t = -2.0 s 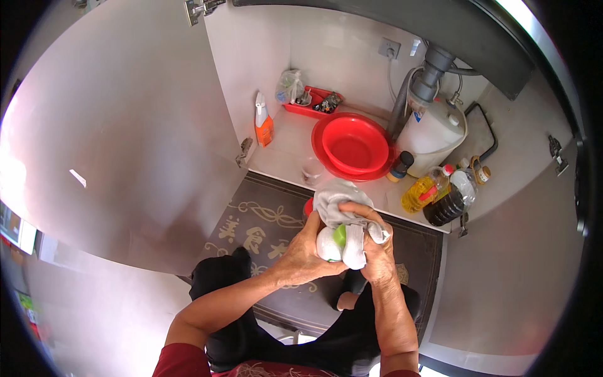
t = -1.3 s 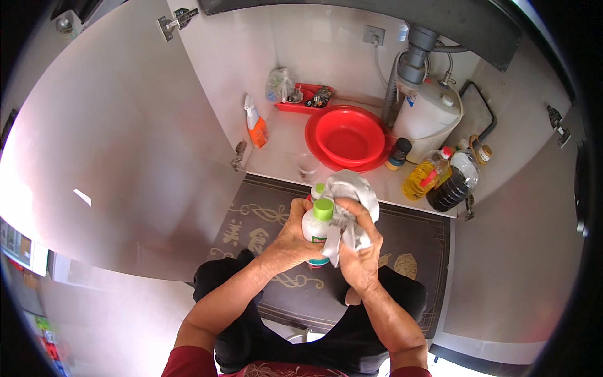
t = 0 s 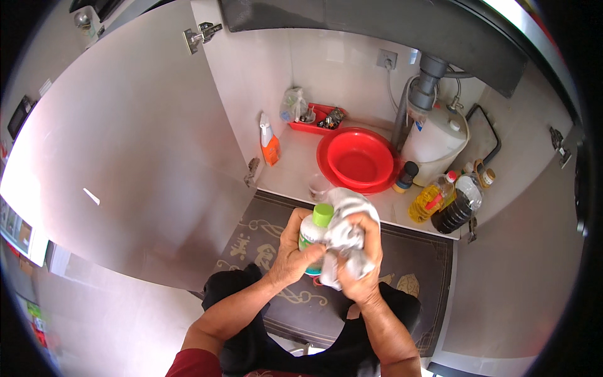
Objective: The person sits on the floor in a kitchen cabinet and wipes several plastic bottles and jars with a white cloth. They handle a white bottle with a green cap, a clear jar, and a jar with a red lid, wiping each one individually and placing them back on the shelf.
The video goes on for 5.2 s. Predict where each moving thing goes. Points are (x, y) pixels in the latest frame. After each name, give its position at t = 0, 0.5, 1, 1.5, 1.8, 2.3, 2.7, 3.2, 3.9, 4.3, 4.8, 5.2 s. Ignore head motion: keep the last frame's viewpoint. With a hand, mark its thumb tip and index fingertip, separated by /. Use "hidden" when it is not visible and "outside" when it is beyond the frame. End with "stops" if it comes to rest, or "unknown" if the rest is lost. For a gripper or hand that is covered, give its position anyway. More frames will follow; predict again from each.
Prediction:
white bottle with green cap: (314, 238) (326, 249) (283, 210) (301, 213) (284, 203) (296, 222) (316, 247) (285, 210) (285, 204) (281, 202) (304, 207) (317, 233)
white cloth: (347, 234) (357, 246) (329, 253) (326, 235) (291, 254) (320, 238) (348, 237) (307, 250) (313, 238) (301, 270) (332, 229) (349, 235)
left hand: (326, 246)/(319, 222) (334, 275)/(329, 226) (262, 198)/(290, 195) (296, 218)/(315, 208) (255, 194)/(293, 200) (305, 233)/(303, 208) (326, 263)/(317, 225) (273, 198)/(274, 193) (263, 190)/(284, 190) (259, 190)/(288, 194) (298, 211)/(313, 201) (318, 228)/(319, 214)
right hand: (332, 256)/(344, 222) (367, 253)/(349, 227) (330, 270)/(334, 239) (319, 259)/(324, 214) (297, 285)/(286, 254) (326, 257)/(329, 221) (346, 235)/(332, 215) (301, 241)/(299, 236) (302, 252)/(326, 216) (299, 277)/(306, 238) (331, 242)/(340, 207) (339, 236)/(341, 211)

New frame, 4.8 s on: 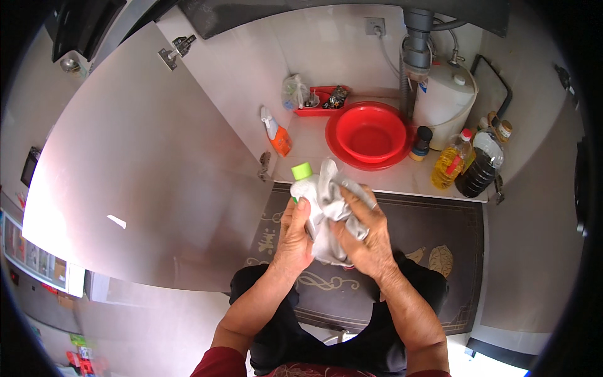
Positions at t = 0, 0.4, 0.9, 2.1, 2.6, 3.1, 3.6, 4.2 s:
white bottle with green cap: (305, 193) (323, 217) (322, 225) (295, 215) (324, 239) (330, 244) (329, 247) (304, 229)
white cloth: (334, 211) (354, 215) (354, 219) (327, 248) (344, 227) (351, 215) (347, 214) (339, 224)
left hand: (298, 198)/(316, 185) (320, 212)/(324, 197) (337, 235)/(325, 202) (305, 226)/(305, 197) (345, 251)/(331, 218) (342, 256)/(334, 216) (336, 262)/(335, 219) (311, 232)/(317, 207)
right hand: (336, 225)/(338, 187) (342, 218)/(342, 190) (345, 206)/(340, 193) (331, 248)/(322, 220) (344, 219)/(342, 211) (354, 200)/(353, 185) (355, 202)/(350, 189) (326, 253)/(338, 201)

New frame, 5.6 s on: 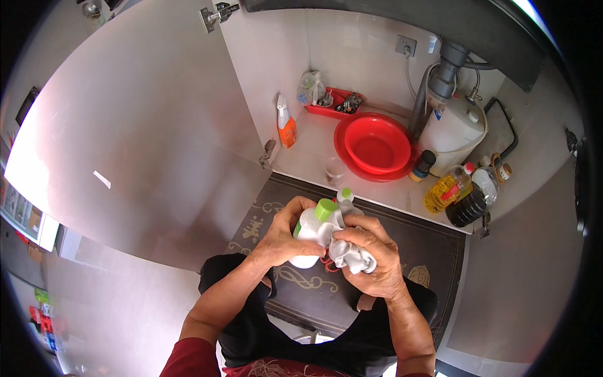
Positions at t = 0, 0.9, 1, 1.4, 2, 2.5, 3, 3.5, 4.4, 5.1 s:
white bottle with green cap: (312, 234) (330, 256) (326, 238) (304, 196) (311, 204) (300, 191) (295, 187) (298, 190) (324, 225) (315, 238)
white cloth: (350, 245) (365, 238) (367, 229) (323, 234) (341, 218) (336, 214) (313, 248) (333, 220) (362, 214) (353, 237)
left hand: (327, 254)/(319, 204) (333, 281)/(333, 201) (337, 256)/(332, 198) (296, 185)/(301, 179) (319, 203)/(323, 189) (278, 178)/(306, 175) (263, 172)/(302, 173) (270, 181)/(302, 170) (327, 232)/(339, 192) (322, 268)/(329, 199)
right hand: (344, 261)/(341, 231) (365, 248)/(357, 218) (365, 233)/(363, 201) (323, 255)/(321, 224) (336, 230)/(338, 196) (335, 210)/(338, 196) (312, 259)/(312, 232) (324, 222)/(328, 208) (352, 226)/(360, 195) (346, 252)/(339, 222)

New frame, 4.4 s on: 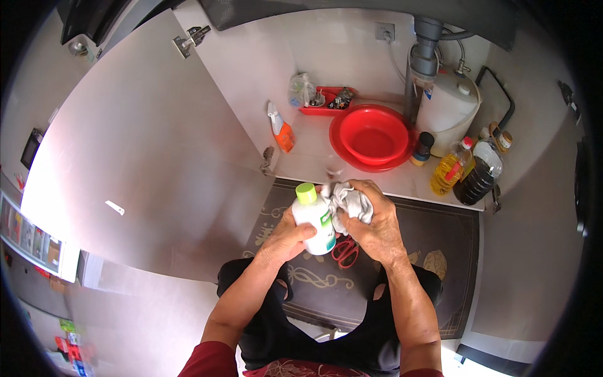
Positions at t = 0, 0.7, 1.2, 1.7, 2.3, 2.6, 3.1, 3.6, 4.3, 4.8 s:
white bottle with green cap: (314, 221) (308, 235) (320, 284) (288, 220) (321, 232) (311, 225) (297, 217) (322, 222) (316, 237) (319, 272)
white cloth: (350, 205) (342, 229) (326, 268) (326, 228) (354, 210) (338, 208) (329, 231) (332, 204) (339, 226) (321, 258)
left hand: (315, 227)/(327, 186) (318, 263)/(319, 195) (317, 293)/(331, 231) (297, 233)/(294, 182) (332, 250)/(330, 191) (319, 232)/(315, 187) (309, 206)/(296, 195) (330, 223)/(321, 193) (332, 258)/(313, 207) (324, 281)/(314, 206)
right hand: (342, 218)/(346, 187) (338, 244)/(325, 215) (337, 274)/(314, 262) (319, 229)/(313, 210) (352, 200)/(351, 191) (331, 213)/(333, 188) (313, 222)/(327, 201) (327, 220)/(326, 192) (333, 232)/(329, 210) (332, 266)/(313, 251)

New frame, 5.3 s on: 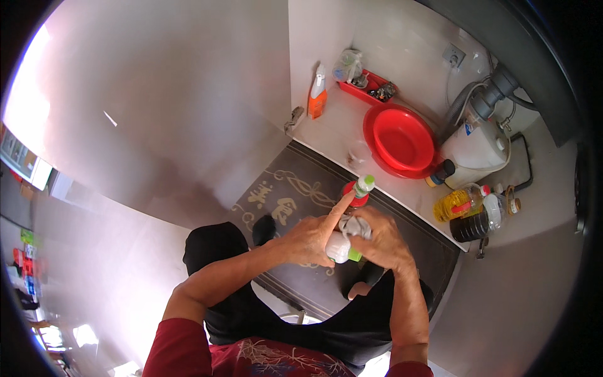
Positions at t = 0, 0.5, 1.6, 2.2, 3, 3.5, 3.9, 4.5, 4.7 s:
white bottle with green cap: (339, 248) (328, 211) (338, 209) (318, 201) (334, 248) (315, 281) (322, 257) (320, 271) (328, 255)
white cloth: (355, 228) (359, 222) (361, 228) (337, 233) (353, 244) (337, 273) (352, 244) (327, 251) (337, 238)
left hand: (335, 263)/(347, 189) (345, 235)/(338, 193) (353, 219)/(346, 189) (321, 177)/(330, 180) (335, 284)/(354, 231) (320, 307)/(348, 281) (314, 286)/(332, 249) (310, 290)/(333, 254) (321, 281)/(340, 236)
right hand: (352, 238)/(350, 220) (356, 222)/(360, 197) (360, 228)/(364, 196) (338, 248)/(337, 222) (363, 250)/(350, 227) (355, 282)/(337, 280) (354, 257)/(341, 251) (348, 264)/(331, 264) (358, 250)/(339, 239)

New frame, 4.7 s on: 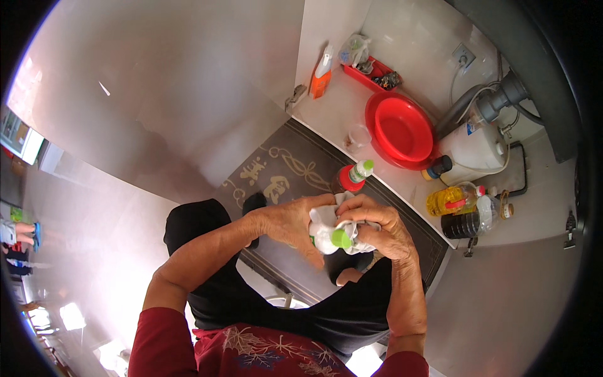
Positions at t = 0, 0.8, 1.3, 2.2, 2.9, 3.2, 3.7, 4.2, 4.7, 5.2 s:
white bottle with green cap: (328, 239) (320, 205) (313, 171) (329, 195) (308, 158) (319, 159) (317, 157) (319, 160) (332, 195) (337, 213)
white cloth: (339, 222) (352, 189) (326, 204) (347, 217) (324, 222) (331, 211) (338, 213) (334, 221) (359, 193) (363, 211)
left hand: (319, 267)/(341, 220) (325, 166)/(338, 177) (334, 175)/(321, 157) (339, 207)/(338, 175) (321, 158)/(311, 138) (331, 164)/(315, 145) (321, 155)/(318, 142) (330, 167)/(315, 143) (342, 221)/(339, 172) (338, 236)/(349, 196)
right hand: (360, 237)/(342, 223) (331, 217)/(323, 198) (322, 229)/(315, 219) (353, 188)/(346, 180) (340, 196)/(334, 187) (350, 187)/(338, 177) (348, 197)/(341, 187) (342, 205)/(338, 194) (361, 201)/(363, 181) (365, 203)/(359, 191)

